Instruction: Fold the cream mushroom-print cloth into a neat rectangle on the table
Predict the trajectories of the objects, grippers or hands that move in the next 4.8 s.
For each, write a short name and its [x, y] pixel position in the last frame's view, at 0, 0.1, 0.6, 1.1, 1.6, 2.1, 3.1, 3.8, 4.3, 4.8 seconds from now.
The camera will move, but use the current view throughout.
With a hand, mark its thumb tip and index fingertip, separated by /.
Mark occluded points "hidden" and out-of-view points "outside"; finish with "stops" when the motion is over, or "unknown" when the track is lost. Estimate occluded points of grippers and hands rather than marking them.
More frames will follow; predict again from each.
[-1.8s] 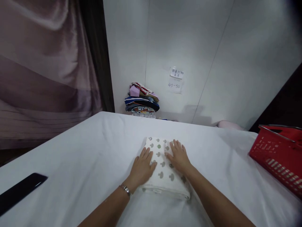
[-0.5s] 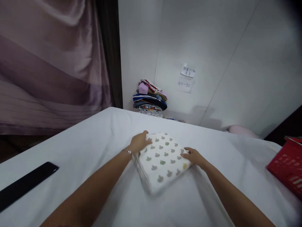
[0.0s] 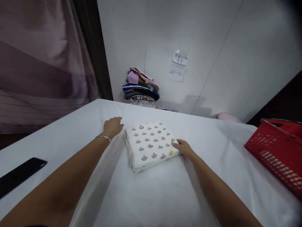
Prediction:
cream mushroom-print cloth: [151, 143] [151, 143] [157, 144] [157, 145] [157, 145] [157, 145] [155, 145] [155, 145] [158, 146] [170, 145]
left hand: [124, 124]/[123, 119] [127, 123]/[125, 119] [151, 156]/[152, 150] [136, 139]/[130, 139] [136, 137]/[131, 141] [136, 136]/[131, 139] [145, 140]/[138, 132] [145, 140]/[138, 132] [147, 143]/[139, 135] [150, 158]/[155, 149]
right hand: [173, 144]/[172, 143] [173, 144]/[173, 144] [177, 148]/[176, 149] [176, 147]/[175, 147] [177, 147]/[175, 147] [176, 148]/[175, 147] [159, 138]/[161, 129] [156, 133]/[158, 126] [174, 142]/[176, 133] [177, 143]/[175, 138]

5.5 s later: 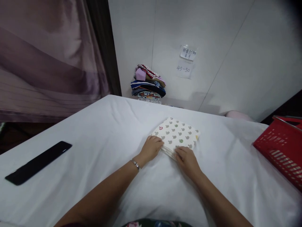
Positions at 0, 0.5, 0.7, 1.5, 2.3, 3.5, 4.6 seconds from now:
left hand: [162, 145]/[166, 146] [163, 144]/[163, 147] [162, 145]/[163, 147] [162, 147]/[164, 148] [162, 147]/[165, 147] [160, 146]/[164, 148] [167, 150]/[168, 152]
right hand: [176, 154]/[173, 152] [176, 152]/[173, 154] [176, 154]/[173, 154] [175, 156]/[173, 155] [176, 156]/[173, 154] [175, 155]/[173, 156] [178, 142]/[177, 135]

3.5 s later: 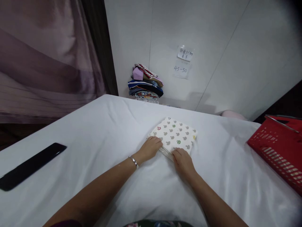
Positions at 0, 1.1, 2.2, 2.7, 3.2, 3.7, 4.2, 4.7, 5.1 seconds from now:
left hand: [158, 145]/[162, 147] [166, 149]/[166, 152] [160, 139]/[159, 131] [160, 140]/[159, 131] [160, 140]/[159, 131] [160, 139]/[159, 131] [160, 139]/[159, 131] [171, 148]/[165, 143] [171, 157]/[167, 148]
right hand: [174, 154]/[171, 155] [177, 141]/[175, 134] [164, 127]/[166, 120] [161, 125]/[164, 120] [160, 123]/[163, 118] [175, 128]/[178, 124] [183, 129]/[187, 124] [188, 135]/[192, 128] [175, 132]/[176, 125]

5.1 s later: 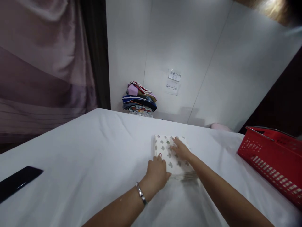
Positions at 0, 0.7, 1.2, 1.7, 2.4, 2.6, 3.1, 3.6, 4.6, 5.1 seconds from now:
left hand: [170, 173]/[165, 164] [157, 158]/[155, 162] [156, 156]/[155, 159] [155, 157]/[155, 157] [156, 157]/[156, 157] [158, 154]/[156, 158] [160, 155]/[157, 159] [159, 155]/[156, 159] [159, 154]/[156, 156] [172, 167]/[173, 162]
right hand: [172, 146]/[172, 139] [161, 151]/[157, 148] [157, 163]/[159, 165] [158, 164]/[160, 166] [160, 163]/[160, 168] [159, 164]/[159, 168] [158, 167]/[157, 170] [158, 169]/[155, 172] [191, 152]/[188, 153] [198, 161]/[197, 163]

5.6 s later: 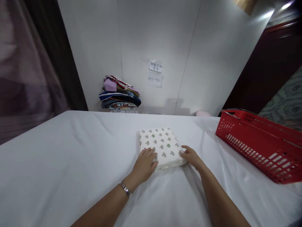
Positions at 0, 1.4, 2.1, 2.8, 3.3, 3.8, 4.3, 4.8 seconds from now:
cream mushroom-print cloth: [160, 147] [158, 148] [158, 148] [158, 148] [159, 148] [160, 148] [160, 152] [161, 155]
left hand: [156, 162]/[158, 156] [160, 167]/[161, 156] [161, 167]/[162, 156] [162, 167]/[161, 154] [164, 174]/[161, 156] [146, 159]/[150, 149] [133, 147]/[134, 147] [142, 160]/[136, 165]
right hand: [181, 154]/[181, 146] [161, 135]/[164, 130] [147, 134]/[150, 129] [138, 138]/[141, 132] [160, 133]/[161, 129] [164, 132]/[166, 132] [182, 152]/[182, 150] [146, 179]/[144, 161]

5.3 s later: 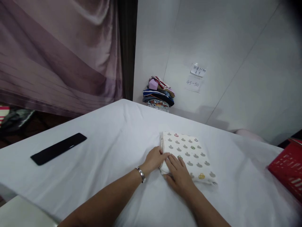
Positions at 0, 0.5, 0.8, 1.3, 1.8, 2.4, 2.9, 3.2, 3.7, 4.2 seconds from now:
left hand: [168, 154]/[162, 156] [163, 155]/[161, 158] [163, 156]/[162, 157] [164, 149]/[162, 152] [163, 150]/[161, 152] [168, 161]/[161, 162] [168, 166]/[160, 168] [169, 155]/[163, 161] [168, 157]/[162, 162] [165, 168]/[158, 168]
right hand: [167, 175]/[164, 159] [169, 176]/[164, 162] [173, 168]/[173, 155] unknown

